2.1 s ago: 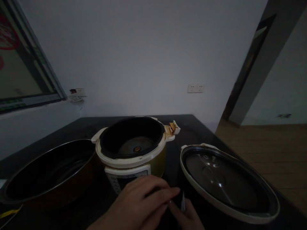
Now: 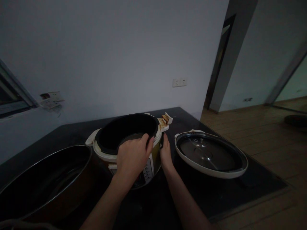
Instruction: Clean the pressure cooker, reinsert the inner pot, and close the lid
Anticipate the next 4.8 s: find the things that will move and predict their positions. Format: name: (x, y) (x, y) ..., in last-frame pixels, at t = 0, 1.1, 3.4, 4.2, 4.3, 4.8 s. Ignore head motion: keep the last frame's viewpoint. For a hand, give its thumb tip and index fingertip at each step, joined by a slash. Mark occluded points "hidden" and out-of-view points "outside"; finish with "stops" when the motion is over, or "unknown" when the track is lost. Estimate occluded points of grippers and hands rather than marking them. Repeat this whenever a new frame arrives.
gold and white pressure cooker base: (128, 150) (129, 150) (135, 158) stops
left hand: (151, 139)/(146, 144) (152, 143)/(142, 142) (120, 167)/(125, 166) (124, 164)/(127, 168) stops
right hand: (165, 135)/(162, 129) (151, 173)/(159, 164) (144, 185)/(159, 165) (170, 135)/(167, 128) (170, 136)/(168, 129) (136, 201)/(152, 178)

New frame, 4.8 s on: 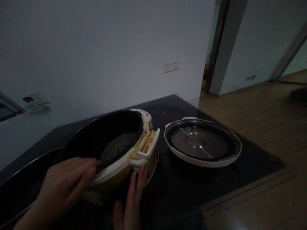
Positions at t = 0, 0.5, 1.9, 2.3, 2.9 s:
left hand: (90, 169)/(101, 168) (92, 168)/(101, 167) (94, 170)/(102, 165) (95, 170)/(103, 166) (96, 169)/(104, 165)
right hand: (116, 201)/(132, 176) (154, 129)/(148, 127) unknown

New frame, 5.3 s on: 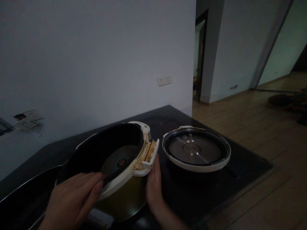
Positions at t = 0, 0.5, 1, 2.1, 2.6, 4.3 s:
gold and white pressure cooker base: (109, 172) (110, 173) (112, 173) (110, 173) (110, 174) (115, 159)
left hand: (100, 183)/(105, 182) (99, 184)/(105, 181) (100, 184)/(104, 184) (102, 182)/(107, 181) (104, 183)/(108, 180) (127, 164)/(137, 149)
right hand: (150, 168)/(153, 152) (151, 131)/(150, 124) (152, 128)/(147, 126) (156, 148)/(151, 143) (127, 205)/(144, 177) (151, 175)/(158, 161)

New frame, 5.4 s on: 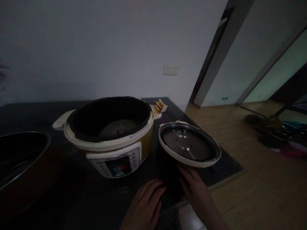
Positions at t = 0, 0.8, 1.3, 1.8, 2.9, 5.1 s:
copper-colored inner pot: (24, 171) (24, 171) (24, 171) (24, 171) outside (121, 102)
black cleaning cloth: (172, 180) (181, 175) (183, 177) hidden hidden hidden
left hand: (155, 201)/(167, 190) (188, 206)/(190, 186) (171, 225)/(182, 217) outside outside (71, 81)/(80, 76)
right hand: (181, 180)/(175, 166) (194, 180)/(188, 168) (189, 191)/(184, 177) outside/(50, 210) (38, 144)/(49, 129) (142, 77)/(145, 72)

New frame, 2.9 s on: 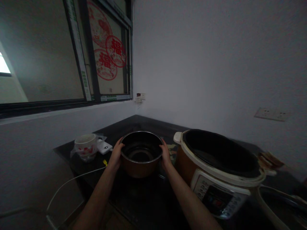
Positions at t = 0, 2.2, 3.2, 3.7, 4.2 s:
copper-colored inner pot: (141, 154) (224, 139) (221, 147) (218, 149) (213, 149)
left hand: (125, 145)/(126, 136) (201, 120)/(204, 117) (191, 136)/(197, 128) (191, 141)/(199, 130) unknown
right hand: (160, 144)/(161, 137) (259, 128)/(262, 123) (257, 155)/(244, 142) (249, 158)/(237, 146) (244, 155)/(234, 144)

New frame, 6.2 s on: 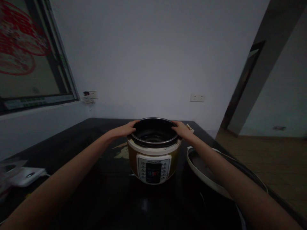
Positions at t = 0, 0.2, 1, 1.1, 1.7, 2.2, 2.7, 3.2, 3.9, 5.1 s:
white and brown cooker lid: (220, 174) (220, 174) (220, 174) (220, 174) (217, 169) (218, 163) (226, 162) (234, 105) (162, 92) (157, 133)
left hand: (134, 131)/(141, 122) (136, 126)/(141, 120) (226, 194)/(237, 186) (224, 192)/(238, 186) (223, 188)/(238, 185) (236, 178)/(242, 172) (260, 181)/(263, 170) (275, 122)/(249, 96) (126, 87)/(127, 79) (125, 119)/(130, 116)

